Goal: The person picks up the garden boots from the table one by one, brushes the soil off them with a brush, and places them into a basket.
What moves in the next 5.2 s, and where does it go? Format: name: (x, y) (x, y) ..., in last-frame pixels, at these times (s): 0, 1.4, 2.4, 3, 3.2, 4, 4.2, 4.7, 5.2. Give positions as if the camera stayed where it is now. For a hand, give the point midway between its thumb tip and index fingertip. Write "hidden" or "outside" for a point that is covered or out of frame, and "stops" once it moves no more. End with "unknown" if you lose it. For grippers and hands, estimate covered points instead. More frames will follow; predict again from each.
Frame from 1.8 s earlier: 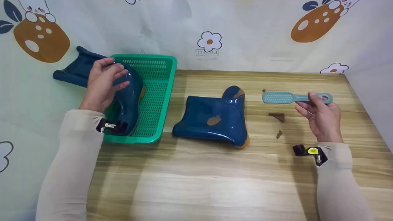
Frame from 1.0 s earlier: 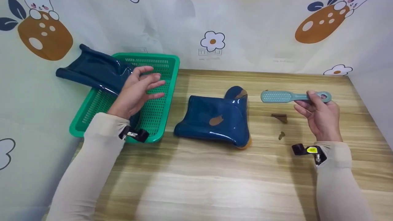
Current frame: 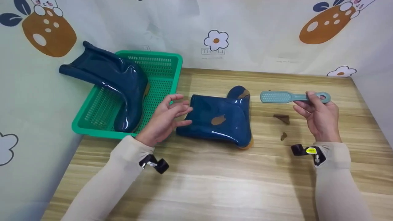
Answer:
dark blue rubber boot: (221, 119) (223, 120) (227, 115) (230, 113) (231, 112) stops
light teal brush: (294, 97) (287, 96) (283, 97) (277, 96) (273, 96) (256, 103) (260, 103) (258, 103) (253, 102)
left hand: (182, 103) (180, 125) (189, 108) (195, 110) (197, 110) (199, 106) stops
right hand: (305, 95) (299, 94) (294, 94) (287, 92) (283, 91) (264, 96) (269, 96) (266, 97) (264, 95)

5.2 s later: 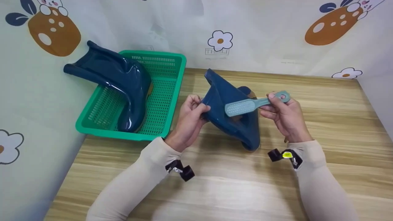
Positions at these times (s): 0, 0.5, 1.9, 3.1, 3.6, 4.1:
light teal brush: (257, 103) (267, 104) (266, 101) (265, 107) (262, 107) (259, 105)

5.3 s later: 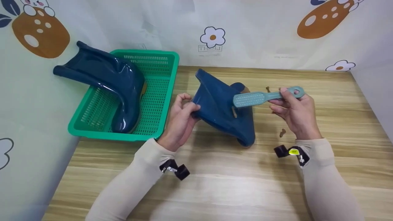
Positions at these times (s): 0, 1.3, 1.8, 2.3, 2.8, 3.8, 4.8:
dark blue rubber boot: (227, 108) (228, 107) (226, 106) (227, 104) (223, 97) (213, 99) (216, 103)
light teal brush: (268, 96) (291, 103) (282, 106) (274, 97) (278, 107) (277, 97) (266, 98)
left hand: (192, 103) (193, 103) (192, 101) (193, 97) (189, 82) (179, 80) (188, 88)
right hand: (277, 93) (300, 99) (291, 100) (285, 93) (287, 101) (285, 92) (273, 91)

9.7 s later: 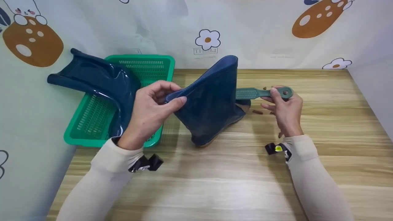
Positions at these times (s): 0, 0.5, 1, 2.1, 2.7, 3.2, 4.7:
dark blue rubber boot: (211, 106) (212, 106) (209, 107) (210, 107) (210, 107) (209, 106) (202, 104)
light teal brush: (262, 93) (270, 100) (271, 102) (273, 106) (274, 105) (286, 102) (280, 100)
left hand: (181, 95) (180, 92) (178, 92) (178, 92) (179, 92) (178, 93) (170, 78)
right hand: (267, 90) (279, 96) (278, 98) (283, 102) (285, 101) (295, 99) (288, 96)

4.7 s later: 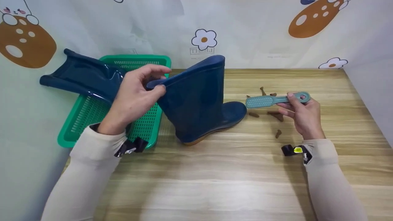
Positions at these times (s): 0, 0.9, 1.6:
dark blue rubber boot: (198, 106) (202, 106) (210, 108)
left hand: (166, 80) (199, 76) (203, 70)

